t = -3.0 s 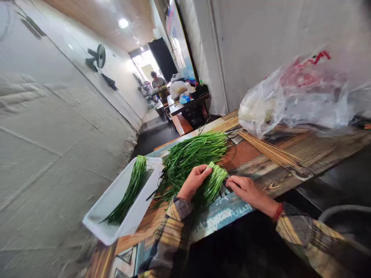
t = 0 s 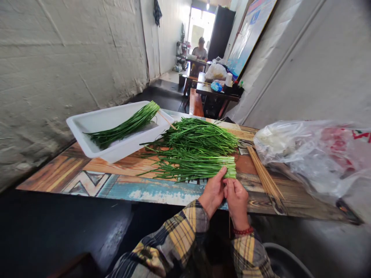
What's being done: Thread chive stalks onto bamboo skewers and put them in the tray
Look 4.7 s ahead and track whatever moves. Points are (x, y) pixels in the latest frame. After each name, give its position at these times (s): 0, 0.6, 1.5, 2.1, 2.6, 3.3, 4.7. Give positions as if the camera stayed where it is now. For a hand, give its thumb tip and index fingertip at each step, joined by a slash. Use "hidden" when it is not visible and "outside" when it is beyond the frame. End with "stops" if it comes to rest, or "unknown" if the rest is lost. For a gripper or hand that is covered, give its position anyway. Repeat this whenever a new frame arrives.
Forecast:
bamboo skewer of chives: (209, 167) (218, 167) (213, 173) (212, 174) (209, 177) (204, 173) (212, 174)
left hand: (227, 167)/(228, 174) (219, 159)/(222, 158) (225, 161)/(223, 166) (221, 167)/(222, 168) (221, 167)/(221, 168) (205, 140)/(206, 142) (217, 159)/(220, 161)
right hand: (229, 180)/(223, 183) (228, 180)/(223, 183) (227, 180)/(222, 185) (235, 165)/(230, 162) (226, 161)/(223, 168) (224, 161)/(220, 167) (224, 162)/(220, 164)

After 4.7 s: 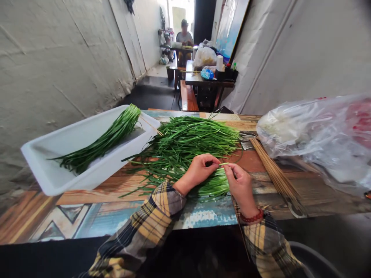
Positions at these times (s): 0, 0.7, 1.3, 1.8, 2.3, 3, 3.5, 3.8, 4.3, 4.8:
right hand: (226, 167)/(222, 169) (229, 165)/(228, 161) (238, 164)/(233, 165) (223, 176)/(225, 176) (225, 171)/(224, 168) stops

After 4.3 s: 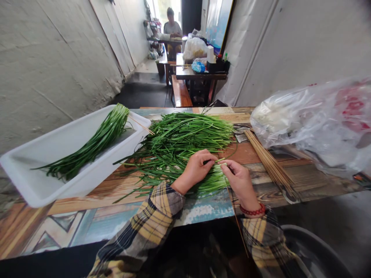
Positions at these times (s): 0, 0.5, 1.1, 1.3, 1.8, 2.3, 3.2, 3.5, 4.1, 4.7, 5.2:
bamboo skewer of chives: (212, 180) (211, 181) (210, 183) (210, 183) (210, 181) (204, 179) (202, 182) (203, 181) (204, 181) (209, 182) (209, 183)
single chive stalk: hidden hidden hidden hidden hidden hidden hidden hidden (206, 155) (216, 161) (218, 161)
left hand: (215, 161)/(220, 163) (215, 162)/(218, 166) (212, 163)/(217, 165) (211, 163)/(218, 165) (210, 163)/(218, 164) (191, 144)/(195, 142) (191, 150)/(194, 149) (193, 153)/(195, 155) (203, 153)/(205, 154) (212, 162)/(215, 163) (215, 162)/(218, 164)

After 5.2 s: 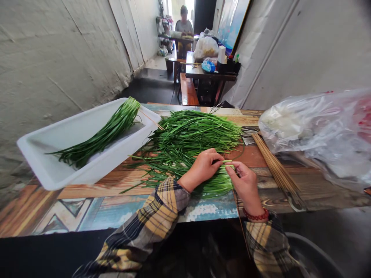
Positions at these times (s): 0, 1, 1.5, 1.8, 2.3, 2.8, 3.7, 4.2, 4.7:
bamboo skewer of chives: (216, 182) (215, 183) (216, 184) (216, 184) (216, 183) (218, 181) (201, 159) (177, 164) (173, 164)
left hand: (222, 162)/(225, 164) (221, 162)/(224, 165) (221, 163)/(225, 166) (222, 164)/(226, 167) (220, 164)/(225, 167) (225, 166)/(227, 167) (208, 132)/(209, 135) (164, 106)/(173, 128) unknown
right hand: (227, 168)/(225, 166) (226, 168)/(225, 167) (227, 168)/(225, 167) (226, 168)/(229, 161) (227, 167)/(228, 163) (235, 163)/(227, 164) unknown

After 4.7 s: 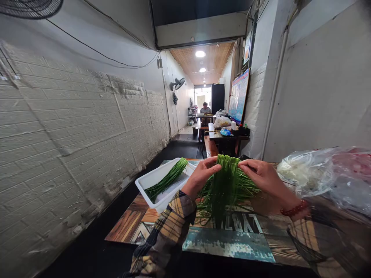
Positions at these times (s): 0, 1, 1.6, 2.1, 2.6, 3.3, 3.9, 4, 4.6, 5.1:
bamboo skewer of chives: (225, 181) (234, 161) (236, 157) (214, 184) (170, 170) (173, 176) (177, 173) (175, 174) (169, 176) (169, 176)
left hand: (223, 166)/(227, 161) (222, 197)/(221, 195) (208, 167)/(209, 160) (203, 200)/(219, 189) (164, 176)/(167, 168) (167, 183)/(166, 176) (169, 185)/(169, 175) (168, 184)/(167, 173) (191, 184)/(192, 172) (234, 212)/(237, 208)
right hand: (241, 166)/(236, 169) (262, 141)/(259, 143) (261, 136)/(257, 138) (225, 160)/(227, 161) (197, 163)/(195, 163) (193, 169)/(191, 171) (192, 168)/(193, 169) (196, 166)/(196, 167) (245, 188)/(242, 187) (260, 219)/(254, 220)

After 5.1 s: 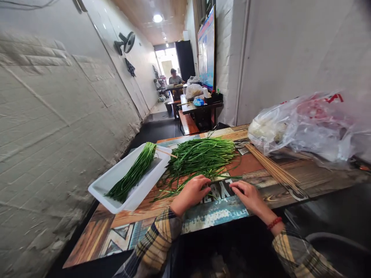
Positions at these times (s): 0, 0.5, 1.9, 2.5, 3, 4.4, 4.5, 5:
left hand: (209, 189)/(212, 184) (199, 192)/(201, 189) (204, 173)/(204, 173) (203, 167)/(204, 168) (214, 175)/(215, 168) (203, 167)/(206, 162) (208, 169)/(211, 163) (198, 164)/(200, 167)
right hand: (233, 187)/(229, 188) (236, 188)/(231, 188) (235, 187)/(232, 188) (235, 185)/(231, 187) (234, 184)/(230, 185) (215, 161)/(214, 163) (216, 176)/(214, 177) (217, 149)/(214, 147)

